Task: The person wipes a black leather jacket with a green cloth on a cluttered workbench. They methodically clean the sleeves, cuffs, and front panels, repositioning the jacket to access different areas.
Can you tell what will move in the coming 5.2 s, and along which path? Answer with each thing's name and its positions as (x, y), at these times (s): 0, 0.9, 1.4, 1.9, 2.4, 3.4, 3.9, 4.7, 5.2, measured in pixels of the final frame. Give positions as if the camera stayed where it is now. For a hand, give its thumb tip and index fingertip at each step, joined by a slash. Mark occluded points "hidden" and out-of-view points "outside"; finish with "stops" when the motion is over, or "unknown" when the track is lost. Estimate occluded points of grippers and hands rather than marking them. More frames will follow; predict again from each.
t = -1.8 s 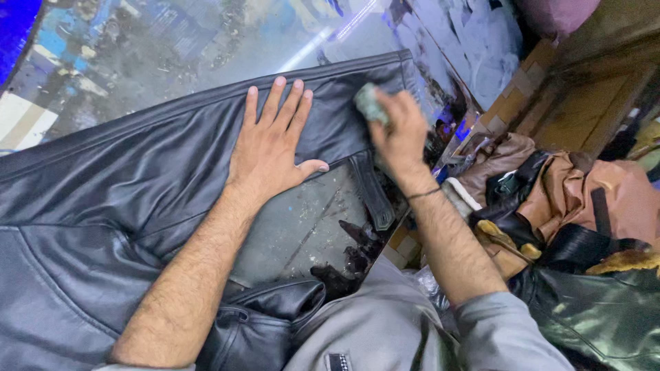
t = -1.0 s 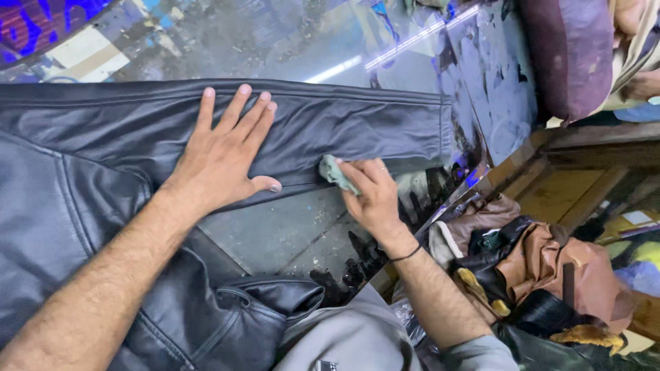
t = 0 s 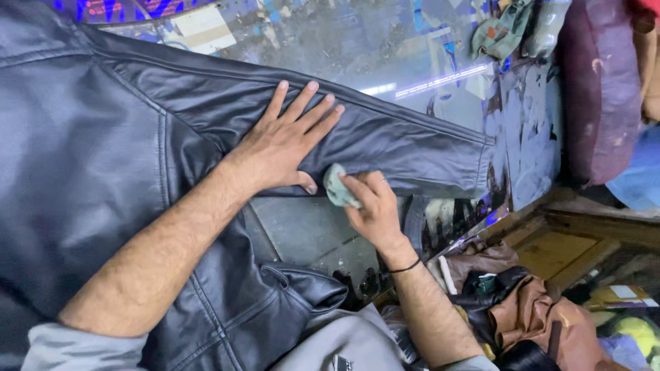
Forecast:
green wiping cloth: (338, 187) (341, 167) (295, 113) (117, 31) (127, 32) (255, 73) (357, 100) (442, 126) (466, 134)
black leather jacket: (170, 144) (117, 151) (145, 178) (107, 178) (108, 171) (147, 167) (165, 161) (176, 151) (179, 147)
left hand: (310, 193)/(341, 108) (263, 188)/(277, 90) (108, 40)/(85, 6) (84, 7)/outside (79, 5)/outside (198, 32)/(194, 31) (196, 34)/(189, 30) (180, 30)/(172, 32) (172, 29)/(163, 34)
right hand: (360, 191)/(357, 172) (346, 177)/(348, 158) (297, 124)/(293, 102) (134, 46)/(107, 14) (169, 61)/(132, 26) (277, 96)/(249, 52) (367, 118)/(357, 83) (448, 137)/(445, 113) (483, 147)/(478, 129)

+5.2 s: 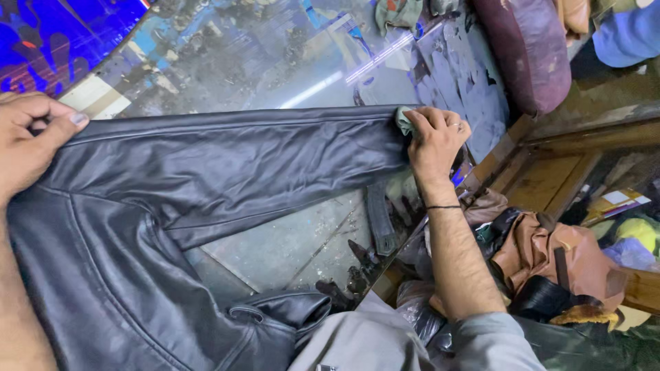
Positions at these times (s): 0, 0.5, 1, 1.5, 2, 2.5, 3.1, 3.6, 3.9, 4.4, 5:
green wiping cloth: (404, 122) (403, 124) (446, 127) (319, 185) (448, 186) (448, 163) (415, 178) (399, 180) (399, 181) (333, 191) (281, 208)
black leather jacket: (134, 222) (133, 225) (136, 227) (150, 239) (110, 221) (134, 224) (151, 216) (148, 223) (142, 231) (134, 235) (82, 278)
left hand: (85, 117)/(79, 123) (85, 119)/(77, 122) (115, 124)/(111, 114) (197, 109)/(190, 109) (253, 154)/(260, 129) (341, 192)/(350, 163) (359, 182)/(367, 150) (312, 194)/(319, 160) (313, 195)/(317, 160) (275, 209)/(278, 172) (182, 236)/(186, 216)
right hand: (425, 128)/(413, 113) (415, 134)/(408, 114) (439, 129)/(445, 116) (317, 190)/(319, 168) (449, 187)/(453, 175) (443, 160)/(446, 150) (415, 177)/(424, 167) (408, 182)/(404, 165) (404, 179)/(394, 162) (358, 194)/(341, 184) (299, 218)/(270, 201)

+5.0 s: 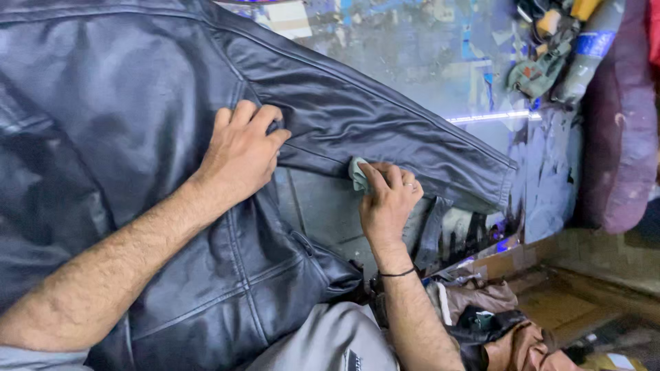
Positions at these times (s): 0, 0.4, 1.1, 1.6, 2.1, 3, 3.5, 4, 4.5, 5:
green wiping cloth: (359, 174) (304, 168) (324, 170) (386, 180) (428, 186) (399, 161) (352, 150) (327, 113) (338, 106) (291, 106)
black leather jacket: (180, 144) (143, 153) (134, 143) (153, 124) (165, 121) (169, 110) (213, 164) (213, 168) (208, 195) (201, 194)
left hand: (275, 153)/(287, 137) (252, 152)/(268, 140) (250, 149)/(262, 133) (258, 149)/(259, 133) (258, 147)/(259, 135) (277, 132)/(268, 122) (281, 138)/(307, 74) (276, 145)/(310, 66) (271, 148)/(252, 57) (267, 158)/(250, 54)
right hand: (367, 192)/(355, 163) (315, 180)/(298, 153) (338, 185)/(329, 159) (385, 191)/(392, 171) (424, 190)/(433, 177) (405, 168)/(414, 145) (369, 153)/(376, 129) (337, 124)/(334, 95) (330, 122)/(328, 96) (298, 124)/(284, 98)

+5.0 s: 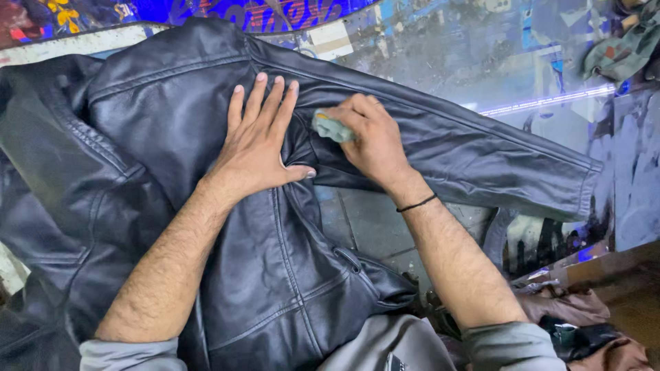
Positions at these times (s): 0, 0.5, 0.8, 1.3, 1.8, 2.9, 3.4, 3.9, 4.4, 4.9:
green wiping cloth: (331, 127) (385, 150) (319, 97) (319, 92) (383, 116) (469, 179) (400, 139) (604, 208) (567, 233) (574, 242)
black leather jacket: (253, 211) (244, 186) (249, 171) (242, 174) (244, 167) (222, 127) (270, 159) (297, 168) (337, 182) (356, 192)
left hand: (310, 177)/(292, 82) (284, 76)/(275, 44) (265, 40)/(259, 36) (263, 24)/(254, 29) (305, 58)/(296, 45) (348, 93)/(352, 73) (365, 173)/(371, 107) (366, 179)/(363, 121) (461, 211)/(469, 189) (508, 255)/(496, 248)
right hand: (339, 142)/(324, 120) (383, 159)/(388, 143) (322, 104)/(315, 79) (309, 105)/(300, 84) (374, 119)/(382, 103) (457, 175)/(467, 167) (415, 148)/(419, 122) (595, 204)/(610, 200) (565, 234)/(579, 227) (567, 246)/(575, 236)

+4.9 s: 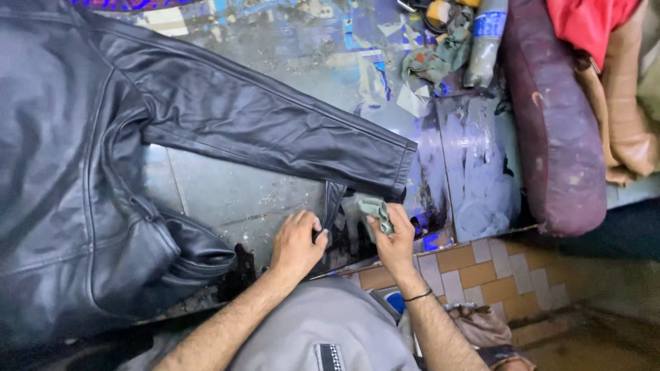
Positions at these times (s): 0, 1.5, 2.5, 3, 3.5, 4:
green wiping cloth: (374, 214) (333, 195) (314, 267) (329, 286) (333, 268) (299, 224)
black leather jacket: (103, 139) (110, 200) (110, 218) (83, 219) (83, 184) (78, 167)
left hand: (326, 234)/(315, 227) (319, 252)/(299, 216) (321, 282)/(291, 229) (275, 258)/(302, 228) (292, 262)/(290, 231) (282, 266)/(279, 225)
right hand: (369, 219)/(373, 208) (334, 201)/(335, 189) (329, 265)/(310, 252) (344, 292)/(321, 276) (332, 273)/(332, 259) (308, 234)/(297, 215)

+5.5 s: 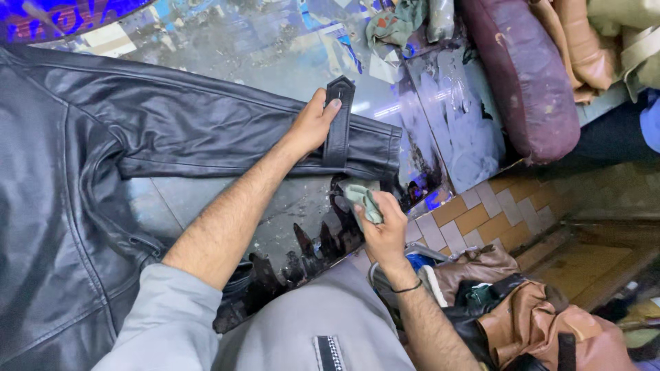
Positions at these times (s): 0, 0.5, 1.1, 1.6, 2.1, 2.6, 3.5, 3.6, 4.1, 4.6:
green wiping cloth: (364, 202) (360, 203) (362, 102) (361, 109) (367, 89) (373, 71) (366, 82) (359, 109) (311, 195) (343, 104)
black leather jacket: (88, 170) (74, 182) (69, 202) (70, 194) (70, 188) (69, 192) (68, 209) (71, 209) (70, 227) (71, 224)
left hand: (340, 100)/(330, 103) (335, 104)/(339, 107) (326, 107)/(340, 107) (326, 111)/(341, 105) (329, 112)/(341, 104) (329, 120)/(338, 101) (329, 122)/(336, 96) (330, 113)/(342, 99) (324, 60)/(352, 93) (314, 60)/(351, 88)
right hand: (359, 205)/(369, 193) (355, 202)/(362, 190) (368, 112)/(356, 91) (365, 110)/(363, 92) (367, 95)/(369, 81) (364, 72)/(369, 60) (364, 86)/(366, 69) (357, 116)/(358, 97) (339, 196)/(308, 184) (364, 103)/(342, 93)

